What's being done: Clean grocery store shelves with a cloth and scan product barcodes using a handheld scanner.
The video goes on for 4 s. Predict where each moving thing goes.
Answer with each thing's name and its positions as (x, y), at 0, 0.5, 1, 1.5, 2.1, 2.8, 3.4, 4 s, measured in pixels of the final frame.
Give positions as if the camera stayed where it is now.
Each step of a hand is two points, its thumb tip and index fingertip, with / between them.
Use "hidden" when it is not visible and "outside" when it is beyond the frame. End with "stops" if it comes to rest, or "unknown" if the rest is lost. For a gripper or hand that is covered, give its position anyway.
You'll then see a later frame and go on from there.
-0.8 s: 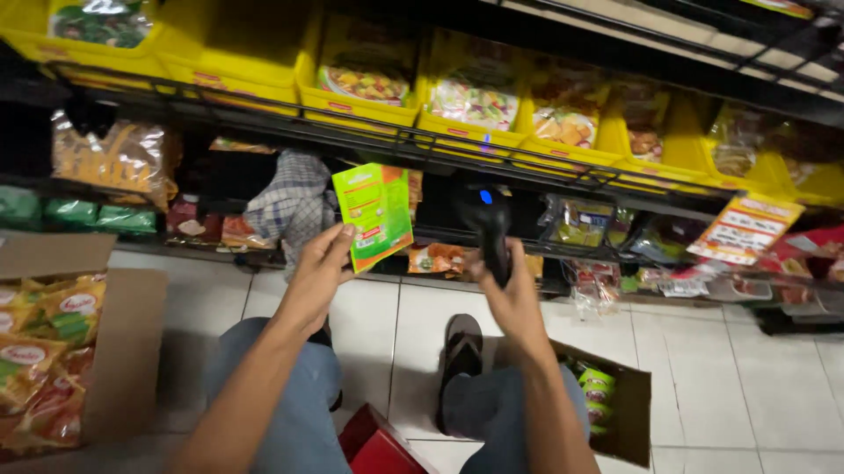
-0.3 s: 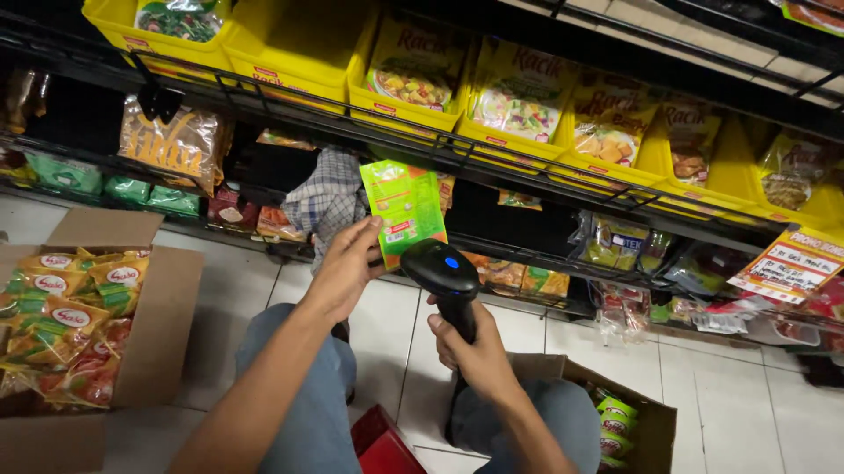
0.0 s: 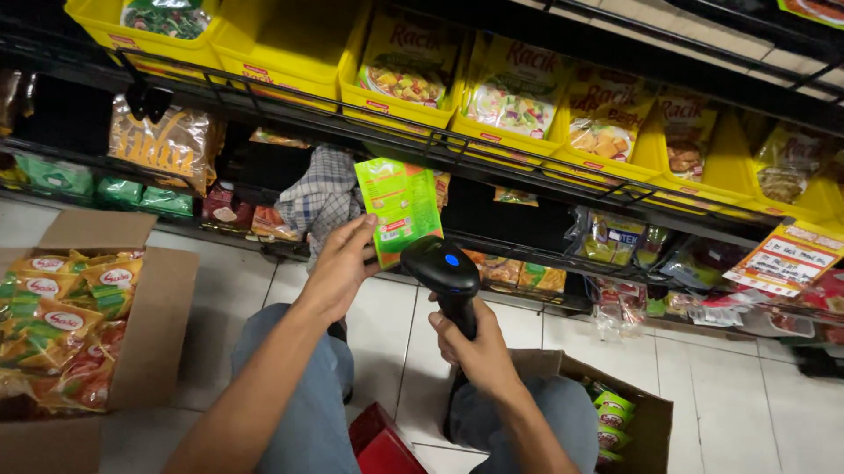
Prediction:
green Sajiku seasoning packet: (398, 209) (391, 212) (394, 226) (430, 226) (542, 142) outside outside outside
black handheld barcode scanner: (446, 280) (514, 209) (501, 189) hidden hidden hidden hidden hidden
left hand: (372, 218)/(395, 219) (361, 215)/(373, 206) (394, 227)/(423, 234) (386, 248)/(402, 252) (492, 171)/(478, 169) outside outside outside
right hand: (432, 319)/(433, 303) (504, 218)/(515, 211) (487, 198)/(513, 184) (476, 224)/(477, 225) (532, 206)/(508, 216) (499, 210)/(489, 216) (495, 206)/(486, 211) (488, 212)/(479, 218)

